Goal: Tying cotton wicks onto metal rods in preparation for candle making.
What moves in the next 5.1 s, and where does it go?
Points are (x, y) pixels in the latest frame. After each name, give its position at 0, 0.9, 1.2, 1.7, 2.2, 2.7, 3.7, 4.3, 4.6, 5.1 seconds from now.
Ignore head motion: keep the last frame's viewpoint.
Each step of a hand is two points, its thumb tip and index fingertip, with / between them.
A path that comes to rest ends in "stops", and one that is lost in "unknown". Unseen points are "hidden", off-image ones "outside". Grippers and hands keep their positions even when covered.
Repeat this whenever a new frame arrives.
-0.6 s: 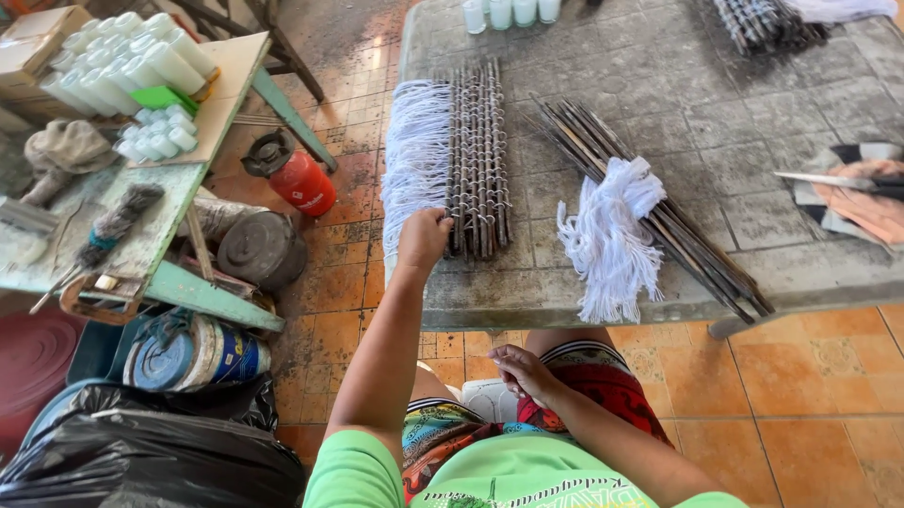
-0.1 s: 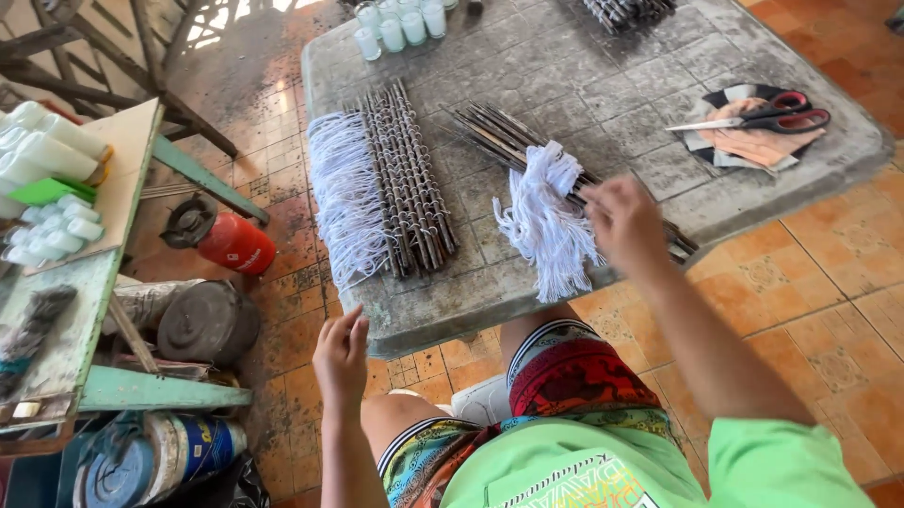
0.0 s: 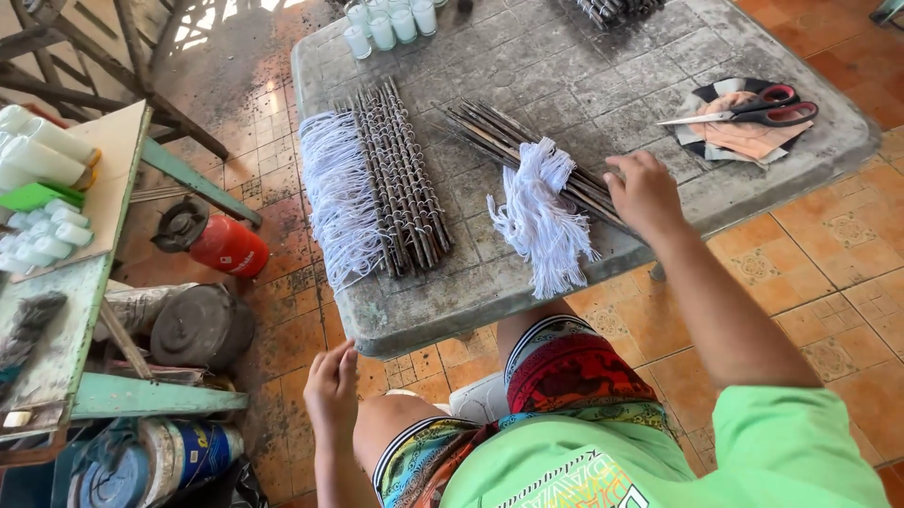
thin metal rod: hidden hidden hidden (584, 159) (491, 255) outside (283, 463) (269, 346) (219, 408) (238, 452)
small bunch of white cotton wicks: hidden hidden hidden (538, 136) (414, 263) outside (438, 474) (437, 435) (418, 479) (430, 483)
left hand: (350, 352)/(351, 341) (368, 374)/(372, 365) (373, 373)/(377, 364) (368, 388)/(370, 377) (343, 404)/(347, 376) outside (447, 451)/(460, 480) (428, 439)/(429, 429) (391, 427)/(394, 426) (229, 473)/(221, 472)
right hand: (609, 178)/(610, 161) (595, 177)/(596, 182) (596, 180)/(595, 172) (592, 159)/(601, 158) (502, 261)/(483, 253) outside/(424, 502) (416, 454)/(408, 438) (436, 423)/(427, 414) (420, 439)/(422, 436) (423, 464)/(426, 464)

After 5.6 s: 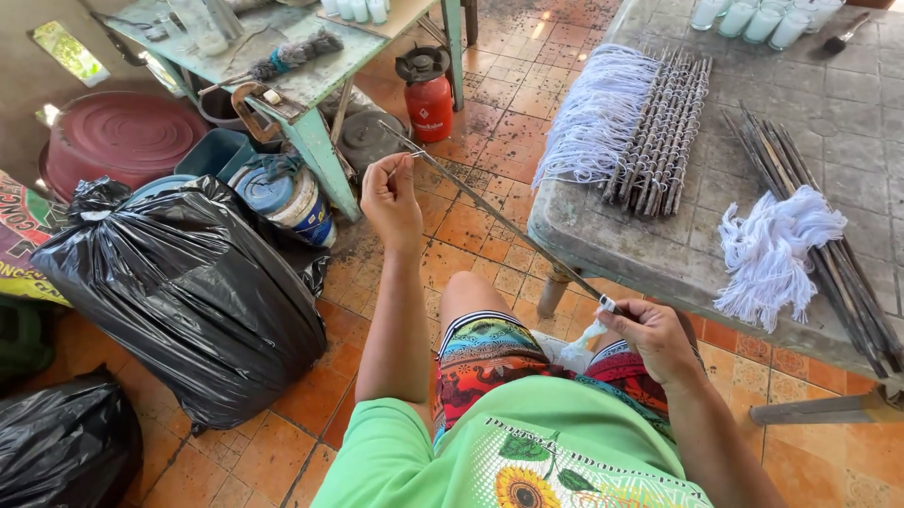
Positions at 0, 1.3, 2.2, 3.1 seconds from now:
thin metal rod: (492, 212) (553, 176) (503, 206) (522, 179)
small bunch of white cotton wicks: (592, 332) (603, 309) (577, 334) (597, 330)
single white cotton wick: (411, 155) (491, 145) (446, 196) (471, 172)
single white cotton wick: hidden (601, 284) (442, 165) (475, 180)
left hand: (404, 157)/(404, 156) (595, 289)/(593, 285) (430, 171)/(431, 174) outside
right hand: (602, 315)/(601, 314) (620, 284)/(618, 286) (607, 312)/(605, 310) (623, 305)/(618, 304)

